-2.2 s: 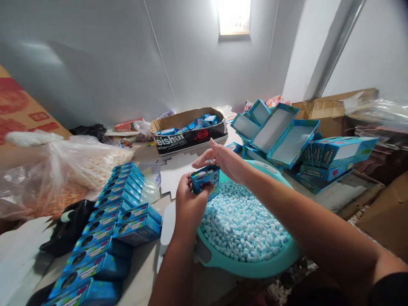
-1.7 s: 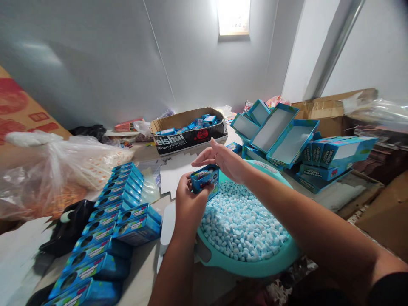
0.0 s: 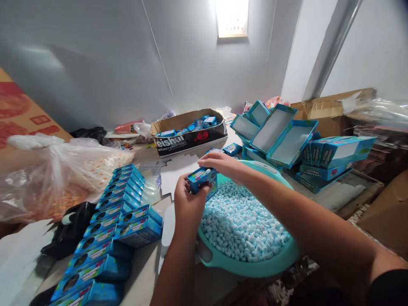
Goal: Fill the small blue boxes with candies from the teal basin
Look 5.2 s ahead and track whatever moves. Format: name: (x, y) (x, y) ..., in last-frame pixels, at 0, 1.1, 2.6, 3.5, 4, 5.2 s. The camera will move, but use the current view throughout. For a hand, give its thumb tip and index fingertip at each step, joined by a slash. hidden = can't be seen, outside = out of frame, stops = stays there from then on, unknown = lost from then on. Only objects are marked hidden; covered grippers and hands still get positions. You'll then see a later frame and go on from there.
small blue candy box: (203, 182) (165, 190) (176, 201) (176, 201) (178, 199) (209, 188)
left hand: (211, 182)/(199, 173) (172, 185)/(160, 180) (119, 200)/(102, 196) (138, 186)/(133, 185) (183, 199)/(175, 180) (215, 185)/(201, 171)
right hand: (196, 162)/(198, 166) (205, 186)/(211, 190) (203, 219)/(199, 206) (218, 225)/(207, 210) (223, 218)/(215, 211) (207, 170)/(207, 166)

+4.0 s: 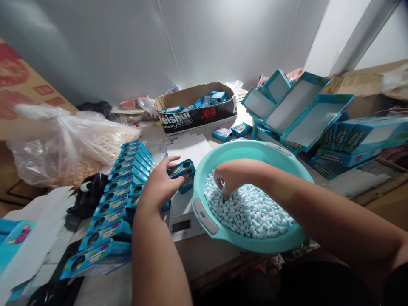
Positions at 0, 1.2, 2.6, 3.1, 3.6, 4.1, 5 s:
small blue candy box: (184, 175) (216, 167) (217, 167) (215, 165) (215, 166) (216, 167) (219, 166)
left hand: (189, 176)/(181, 157) (223, 164)/(209, 149) (223, 165)/(218, 155) (216, 161)/(211, 151) (217, 161)/(210, 152) (220, 163)/(212, 153) (221, 166)/(218, 154)
right hand: (228, 196)/(221, 190) (215, 148)/(215, 144) (216, 144)/(217, 147) (232, 173)/(231, 170) (230, 191)/(232, 178) (232, 179)/(234, 171) (215, 148)/(217, 147)

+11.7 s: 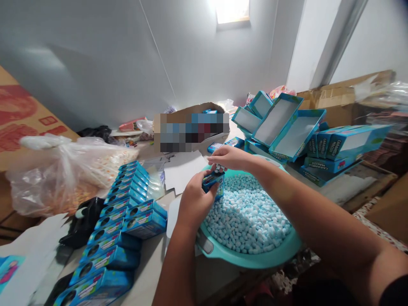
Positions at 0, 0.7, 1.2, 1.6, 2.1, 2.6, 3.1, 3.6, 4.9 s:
small blue candy box: (215, 184) (214, 184) (214, 183) (215, 184) (214, 183) (213, 182) (209, 182) (196, 175) (182, 199)
left hand: (217, 183)/(214, 172) (217, 183)/(214, 172) (217, 183)/(214, 171) (217, 183)/(213, 171) (217, 183)/(214, 171) (214, 184)/(211, 170) (209, 179)/(202, 167) (195, 173)/(169, 156) (178, 202)/(183, 183)
right hand: (206, 160)/(210, 168) (207, 163)/(212, 170) (206, 161)/(214, 169) (204, 157)/(212, 168) (204, 154)/(211, 168) (211, 152)/(217, 163) (201, 166)/(212, 168) (209, 167)/(216, 170) (226, 178)/(233, 180)

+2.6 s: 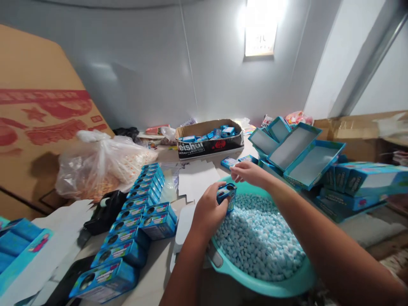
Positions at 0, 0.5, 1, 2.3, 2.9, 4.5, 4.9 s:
small blue candy box: (227, 196) (224, 195) (213, 186) (195, 206) (197, 207) (193, 207) (193, 207)
left hand: (228, 197)/(227, 183) (224, 192)/(219, 179) (214, 184)/(192, 165) (193, 208)/(199, 192) (207, 201)/(200, 194) (222, 211)/(221, 204) (227, 211)/(224, 203)
right hand: (228, 166)/(232, 178) (218, 178)/(227, 181) (224, 180)/(229, 184) (238, 193)/(244, 197) (240, 203)/(241, 201) (237, 209)/(239, 203) (237, 209)/(238, 203)

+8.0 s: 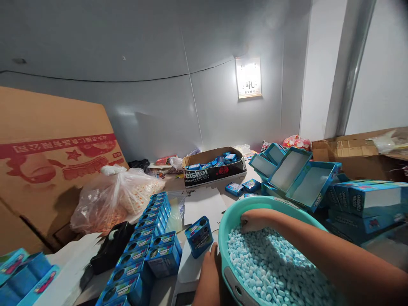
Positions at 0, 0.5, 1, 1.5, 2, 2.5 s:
left hand: (221, 254)/(218, 244) (219, 253)/(217, 244) (218, 249)/(222, 251) (218, 250)/(224, 254) (220, 256)/(224, 257) (215, 263)/(221, 266)

